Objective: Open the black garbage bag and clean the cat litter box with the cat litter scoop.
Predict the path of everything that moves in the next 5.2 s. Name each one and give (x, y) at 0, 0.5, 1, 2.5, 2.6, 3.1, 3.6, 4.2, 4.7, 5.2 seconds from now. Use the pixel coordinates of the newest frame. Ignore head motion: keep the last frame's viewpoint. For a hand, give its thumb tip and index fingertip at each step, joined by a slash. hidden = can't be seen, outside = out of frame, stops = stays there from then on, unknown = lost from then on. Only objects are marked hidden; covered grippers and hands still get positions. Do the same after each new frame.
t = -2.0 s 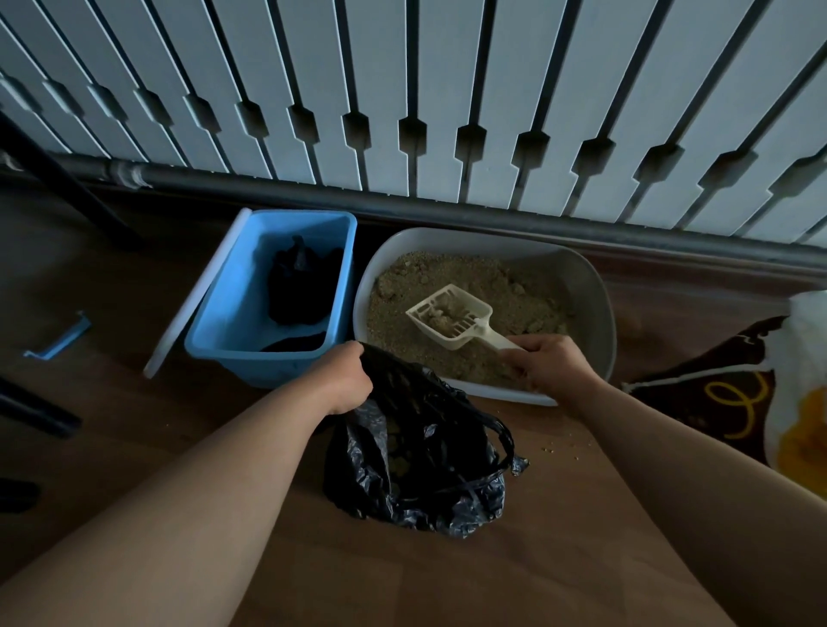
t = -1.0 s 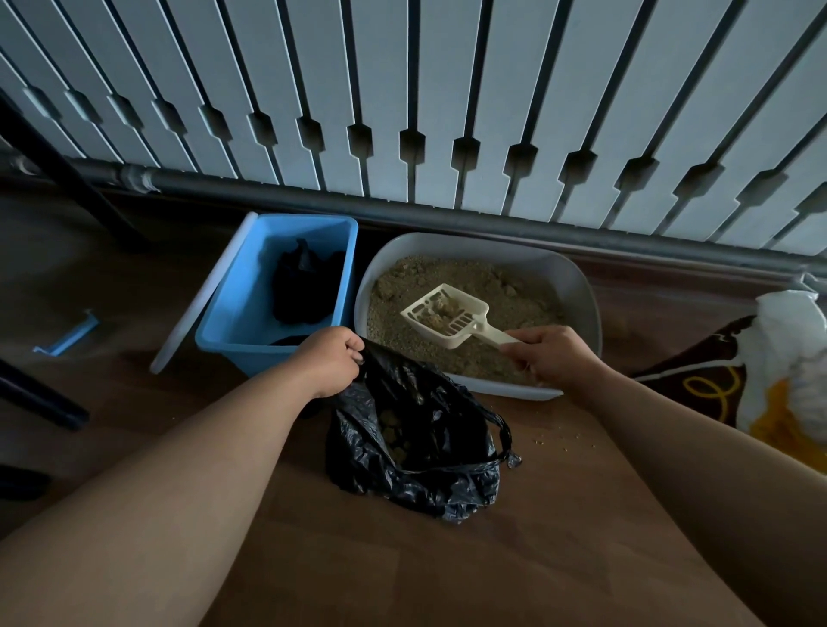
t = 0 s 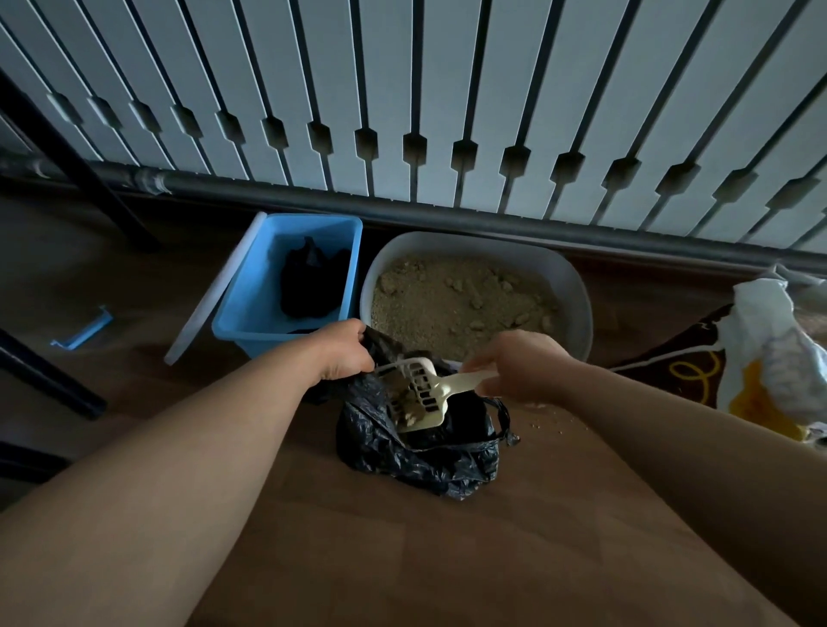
cream slotted litter scoop: (426, 392) (439, 358) (523, 322) (479, 325) (480, 323) (492, 324) (488, 342) (461, 333) (467, 322) (465, 321)
open black garbage bag: (416, 433) (418, 429) (421, 417) stops
left hand: (369, 363)/(366, 323) (369, 365)/(369, 328) (380, 361)/(375, 316) (380, 361)/(374, 340) (380, 361)/(374, 340) (381, 363)/(379, 349) (378, 361)/(377, 343) (375, 362)/(378, 341) (371, 366)/(373, 354) (371, 363)/(375, 356)
right hand: (474, 378)/(456, 362) (497, 358)/(486, 348) (555, 320)/(566, 314) (491, 334)/(502, 348) (491, 331)/(500, 349) (530, 334)/(531, 343) (514, 347)/(533, 357) (487, 340)/(493, 352) (506, 337)/(511, 352) (505, 338)/(509, 349)

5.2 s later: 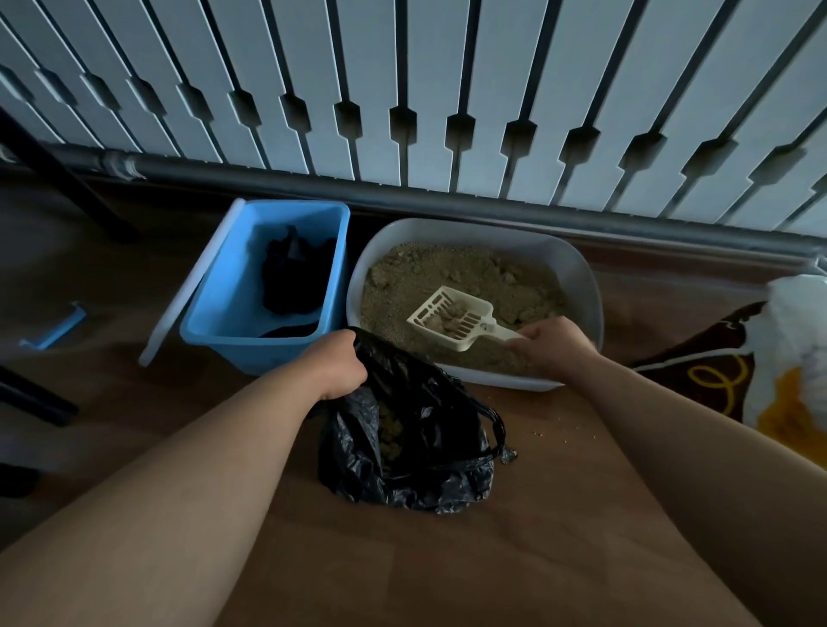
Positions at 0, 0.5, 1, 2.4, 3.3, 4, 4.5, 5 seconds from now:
cream slotted litter scoop: (461, 321) (461, 322) (442, 319) (485, 320) (460, 288) (453, 288) (434, 294) (420, 278)
left hand: (356, 370)/(360, 360) (351, 368)/(353, 341) (347, 374)/(352, 357) (368, 344)/(376, 325) (369, 335)/(368, 316) (363, 337)/(367, 331) stops
right hand: (505, 340)/(510, 352) (508, 339)/(510, 349) (502, 336)/(500, 332) (522, 329)/(538, 339) (475, 302)/(471, 310) (487, 304)/(477, 305) (467, 306)/(464, 313) (449, 302)/(438, 300)

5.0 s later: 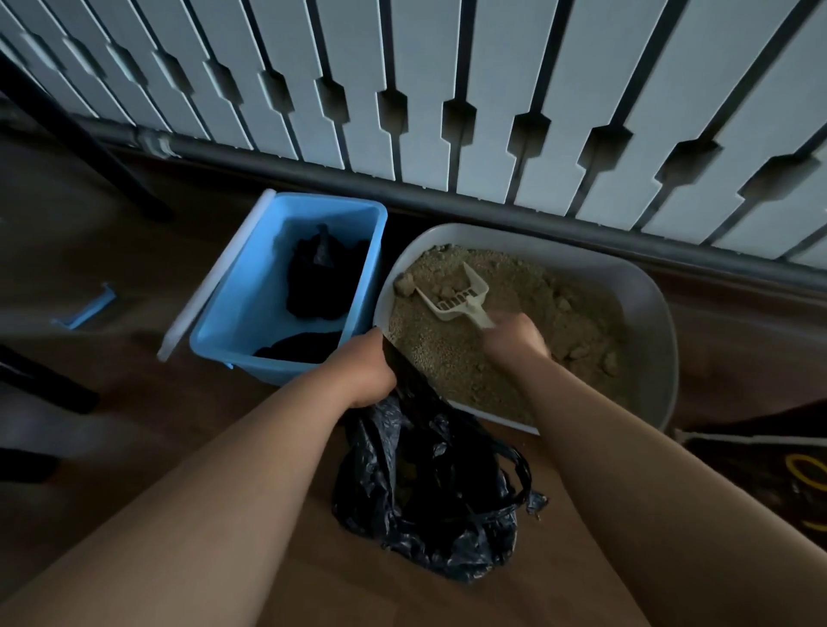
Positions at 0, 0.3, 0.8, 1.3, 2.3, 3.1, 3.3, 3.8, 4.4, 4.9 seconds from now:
cream slotted litter scoop: (459, 299) (468, 312) (439, 310) (442, 318) (471, 341) (423, 433) (421, 407) (450, 376) (472, 317) (455, 284)
open black garbage bag: (429, 476) (431, 473) (428, 474) (424, 473) (422, 474) (420, 486) (421, 482) (423, 480) (417, 455) (418, 452)
left hand: (390, 369)/(392, 359) (390, 383)/(396, 368) (384, 369)/(377, 320) (382, 378)/(387, 361) (374, 395)/(383, 336) (376, 392)/(384, 345) (381, 392)/(385, 336) (380, 380)/(385, 339) (388, 357)/(388, 319) (390, 346)/(388, 323)
right hand: (489, 331)/(477, 324) (513, 345)/(495, 344) (494, 333)/(480, 326) (502, 346)/(476, 325) (542, 372)/(515, 353) (474, 416)/(468, 419) (477, 407)/(464, 405) (534, 403)/(519, 384) (504, 338)/(498, 336) (478, 291)/(479, 298)

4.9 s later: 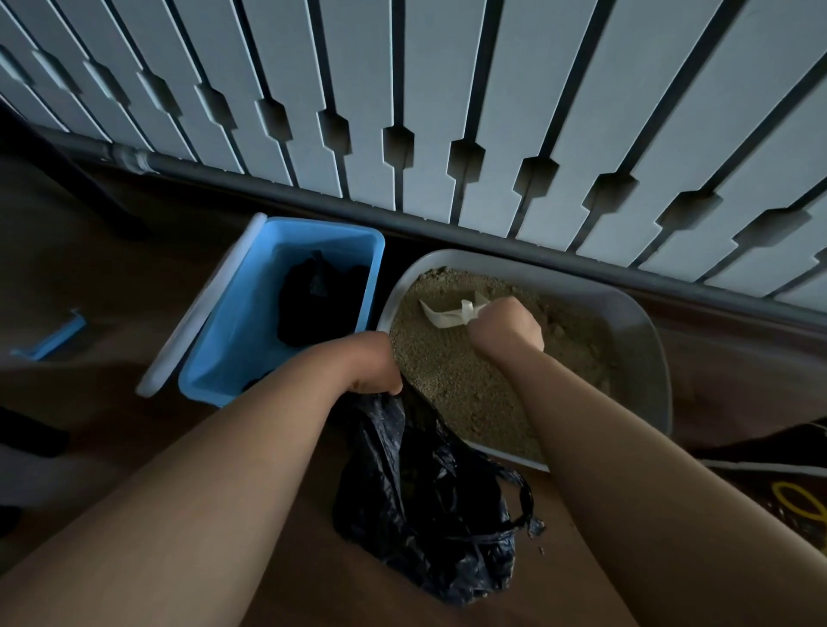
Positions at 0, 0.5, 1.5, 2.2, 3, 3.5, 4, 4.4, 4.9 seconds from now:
cream slotted litter scoop: (455, 314) (467, 312) (475, 306) (463, 315) (469, 321) (487, 320) (527, 349) (499, 409) (469, 396)
open black garbage bag: (425, 494) (425, 496) (424, 500) (425, 498) (423, 500) (422, 504) (419, 509) stops
left hand: (394, 384)/(389, 357) (393, 388)/(391, 372) (397, 391)/(393, 377) (393, 387)/(394, 375) (390, 393)/(389, 372) (390, 402)/(387, 359) (388, 412)/(383, 372) (385, 420)/(385, 376) (379, 427)/(384, 404)
right hand: (479, 322)/(479, 328) (499, 347)/(486, 339) (531, 311)/(511, 310) (508, 316)/(495, 313) (515, 323)/(503, 317) (516, 348)/(514, 327) (578, 362)/(568, 378) (538, 417)/(542, 443) (488, 406)/(489, 412)

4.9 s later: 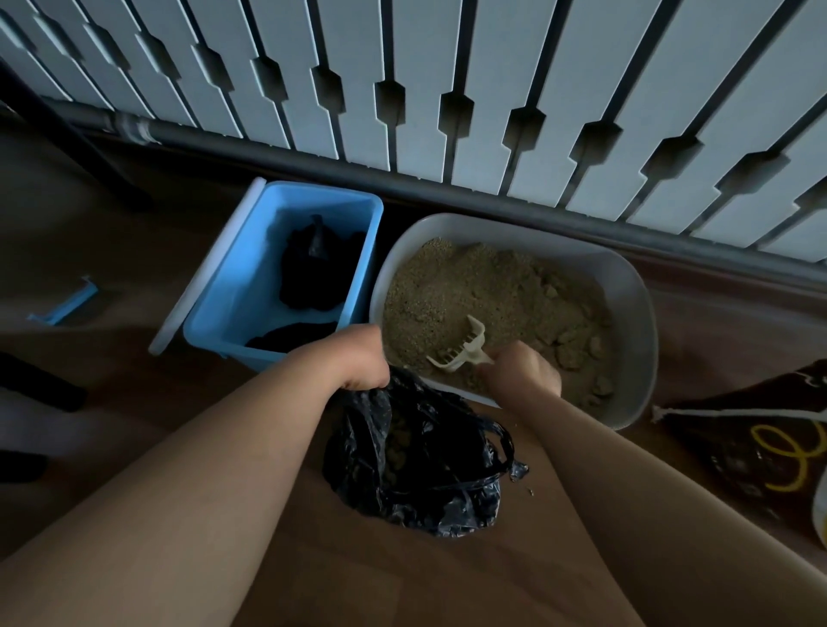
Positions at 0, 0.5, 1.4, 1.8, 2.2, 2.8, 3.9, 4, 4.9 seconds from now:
cream slotted litter scoop: (463, 352) (449, 336) (469, 331) (478, 345) (478, 349) (436, 396) (543, 356) (523, 368) (535, 370)
left hand: (376, 375)/(381, 355) (377, 371)/(380, 350) (382, 377)/(378, 346) (378, 383)/(376, 336) (376, 380)/(378, 320) (372, 378)/(374, 329) (383, 370)/(398, 328) (384, 375)/(394, 345) (402, 373)/(410, 354)
right hand: (481, 360)/(482, 367) (469, 353)/(465, 347) (507, 362)/(500, 354) (516, 370)/(509, 364) (516, 373)/(510, 365) (492, 411)/(477, 396) (588, 352)/(585, 346) (570, 360)/(564, 355) (582, 372)/(589, 389)

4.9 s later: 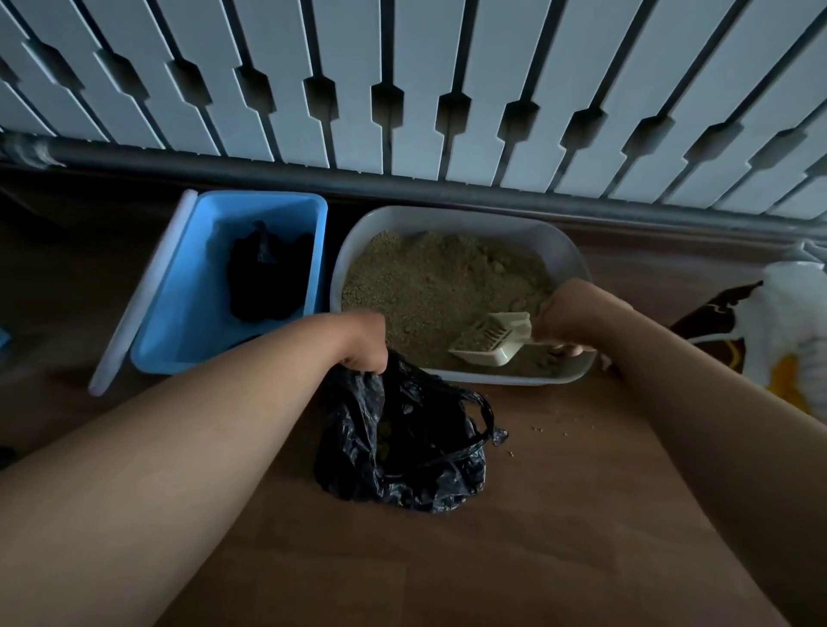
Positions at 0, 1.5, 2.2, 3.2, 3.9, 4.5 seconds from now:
cream slotted litter scoop: (498, 337) (450, 307) (455, 319) (500, 344) (492, 308) (481, 311)
left hand: (374, 362)/(379, 342) (366, 358)/(371, 315) (354, 360)/(355, 345) (360, 359)/(381, 340) (366, 356)/(382, 333) (351, 359)/(359, 349)
right hand: (538, 331)/(547, 345) (475, 335)/(472, 329) (489, 351)/(486, 342) (536, 351)/(539, 357) (510, 324)/(500, 319) (509, 343)/(504, 331)

